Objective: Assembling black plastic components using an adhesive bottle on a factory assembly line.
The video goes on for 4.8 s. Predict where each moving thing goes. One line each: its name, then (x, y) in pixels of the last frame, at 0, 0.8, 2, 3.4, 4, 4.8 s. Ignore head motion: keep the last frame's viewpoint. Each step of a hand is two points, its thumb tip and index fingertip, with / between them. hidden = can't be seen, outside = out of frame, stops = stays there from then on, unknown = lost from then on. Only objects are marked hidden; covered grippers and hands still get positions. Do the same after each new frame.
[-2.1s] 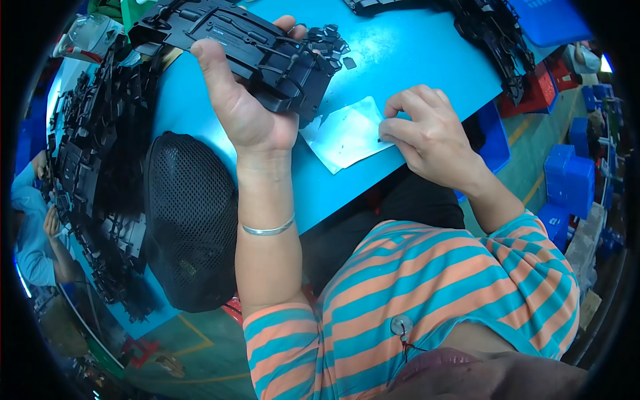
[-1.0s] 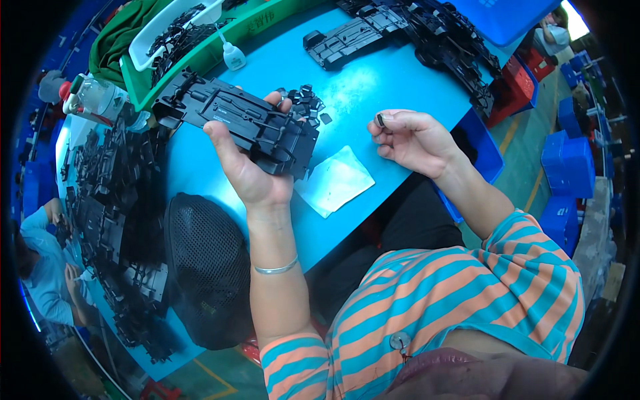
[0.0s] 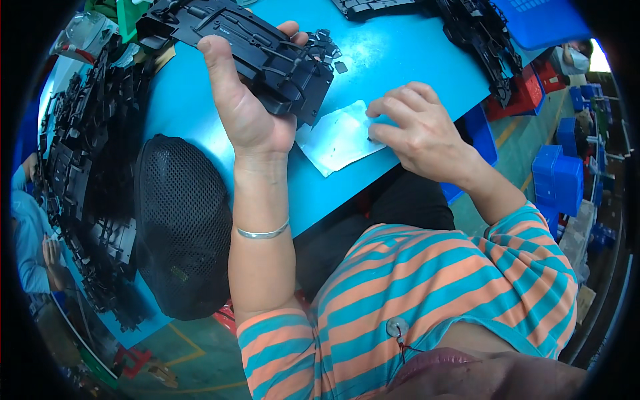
small black plastic tab: (370, 138) (406, 72) (374, 144) (373, 146) (419, 74) (417, 75)
right hand: (391, 133)/(381, 134) (414, 72)/(404, 71) (387, 141)/(383, 140) (387, 141)/(385, 139) (426, 76)/(418, 78) (423, 76)/(414, 77)

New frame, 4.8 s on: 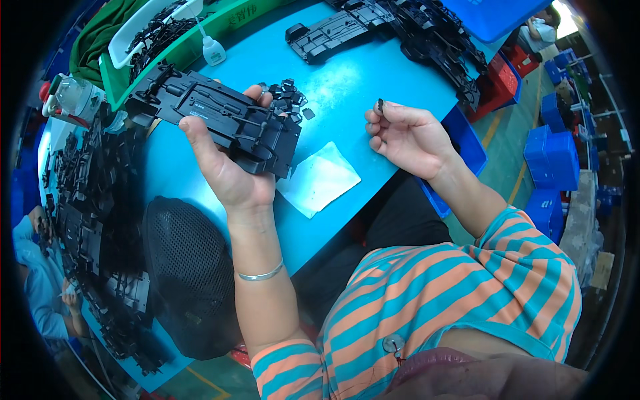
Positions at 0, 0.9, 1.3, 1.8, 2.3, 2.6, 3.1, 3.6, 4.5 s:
black plastic model car chassis: (216, 115) (233, 110) (234, 110) (237, 106) (236, 104) (235, 107) (89, 314) (100, 336) hidden
small black plastic tab: (380, 105) (327, 140) (326, 141) (322, 143) (330, 137) hidden hidden hidden hidden
small white glue bottle: (213, 51) (213, 51) (213, 51) (213, 51) (213, 51) (213, 51) (213, 51) (217, 46) (422, 142)
left hand: (177, 122)/(223, 88) (177, 145)/(251, 71) (182, 145)/(255, 71) (195, 140)/(262, 72) (193, 142)/(259, 72) (191, 147)/(251, 73) (73, 333)/(71, 283) (84, 341)/(86, 329) (301, 278)/(287, 260)
right hand: (386, 105)/(378, 108) (344, 134)/(337, 132) (343, 133)/(334, 132) (339, 135)/(332, 134) (342, 139)/(334, 127) (345, 137)/(337, 127) (286, 76)/(277, 59) (221, 55)/(224, 43) (433, 125)/(426, 117)

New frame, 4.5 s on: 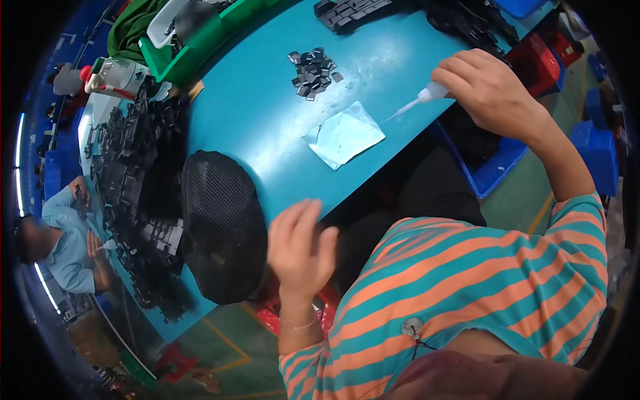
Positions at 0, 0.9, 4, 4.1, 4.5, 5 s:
small white glue bottle: (431, 93) (407, 98) (240, 41) stops
black plastic model car chassis: (360, 9) (360, 9) (360, 9) (360, 9) (364, 9) (235, 67)
left hand: (321, 227)/(308, 206) (330, 200)/(317, 182) (330, 203)/(316, 186) (330, 201)/(316, 185) (327, 200)/(313, 184) (301, 110)/(258, 73)
right hand: (454, 87)/(445, 78) (436, 92)/(418, 78) (245, 57)/(243, 43) (242, 59)/(241, 43) (376, 26)/outside (222, 110)/(219, 59)

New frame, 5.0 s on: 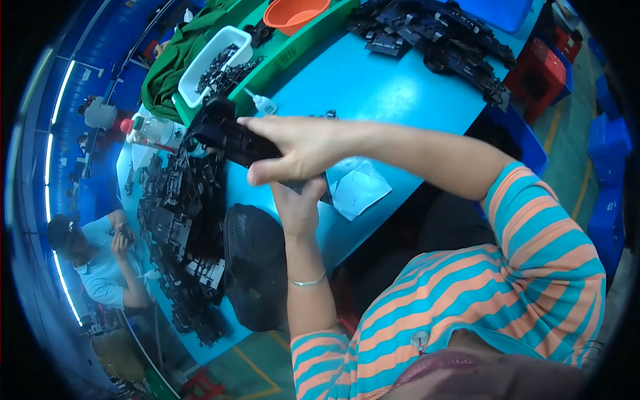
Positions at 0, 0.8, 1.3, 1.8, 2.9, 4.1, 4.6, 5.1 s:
black plastic model car chassis: (258, 148) (257, 158) (253, 157) (258, 161) (265, 164) (270, 166) (282, 153) (282, 161)
small black plastic tab: hidden (340, 127) (371, 163) (380, 188) (381, 156) (373, 163) (323, 159) (316, 180)
left hand: (315, 178)/(278, 145) (273, 186)/(275, 140) (265, 182)/(268, 137) (267, 184)/(273, 140) (251, 175)/(269, 141) (240, 179)/(269, 141) (277, 156)/(274, 144) (255, 168)/(275, 139)
right hand: (252, 184)/(245, 134) (346, 128)/(347, 122) (375, 160)/(369, 161) (394, 183)/(383, 179) (384, 153)/(384, 156) (375, 158)/(377, 158) (324, 155)/(321, 156) (316, 178)/(319, 175)

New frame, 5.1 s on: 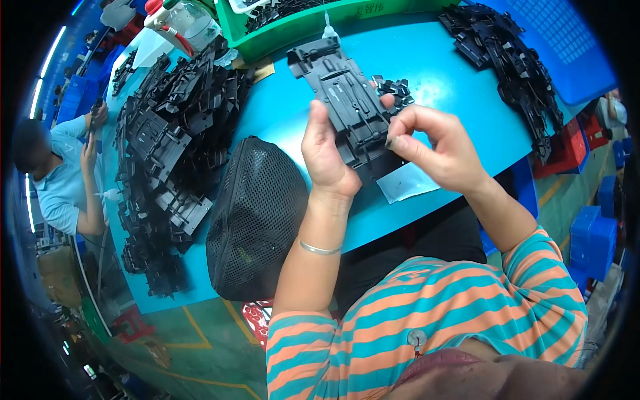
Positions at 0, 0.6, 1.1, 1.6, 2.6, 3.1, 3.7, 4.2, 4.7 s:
black plastic model car chassis: (346, 105) (333, 100) (335, 96) (338, 95) (325, 96) (329, 97) (320, 103) stops
small black plastic tab: (391, 144) (376, 168) (375, 169) (370, 171) hidden hidden hidden hidden hidden
small black plastic tab: hidden hidden hidden hidden hidden hidden (434, 174) (423, 181) (430, 179)
left hand: (316, 97)/(352, 78) (306, 103)/(337, 80) (313, 103)/(337, 80) (328, 105)/(333, 80) (312, 100)/(320, 82) (321, 94)/(323, 76) (292, 100)/(315, 82) (294, 100)/(319, 84) (298, 98)/(320, 82)
right hand: (394, 142)/(395, 141) (390, 164)/(387, 162) (391, 165)/(387, 163) (393, 169)/(384, 166) (401, 123)/(400, 121) (445, 132)/(443, 128) (445, 172)/(446, 169) (438, 183)/(434, 179) (439, 180)/(437, 176)

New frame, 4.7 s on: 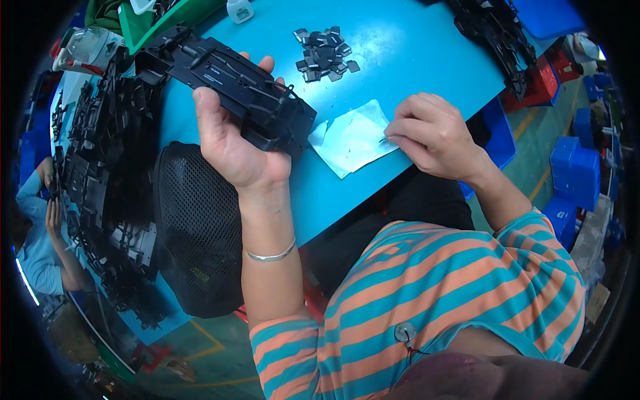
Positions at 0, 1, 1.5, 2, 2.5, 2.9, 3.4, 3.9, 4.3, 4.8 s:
small black plastic tab: (386, 139) (386, 144) (380, 145) (378, 97) (383, 98) (348, 110) (338, 115) (336, 116) (334, 118) (332, 120)
left hand: (197, 91)/(223, 60) (191, 95)/(225, 60) (192, 93)/(223, 61) (202, 101)/(230, 66) (197, 101)/(228, 63) (186, 114)/(236, 51) unknown
right hand: (398, 137)/(394, 134) (397, 138)/(397, 136) (394, 140)/(394, 137) (386, 92)/(379, 97) (389, 90)/(382, 96) (363, 106)/(361, 103) (356, 113)/(351, 108) (356, 112)/(346, 108) stops

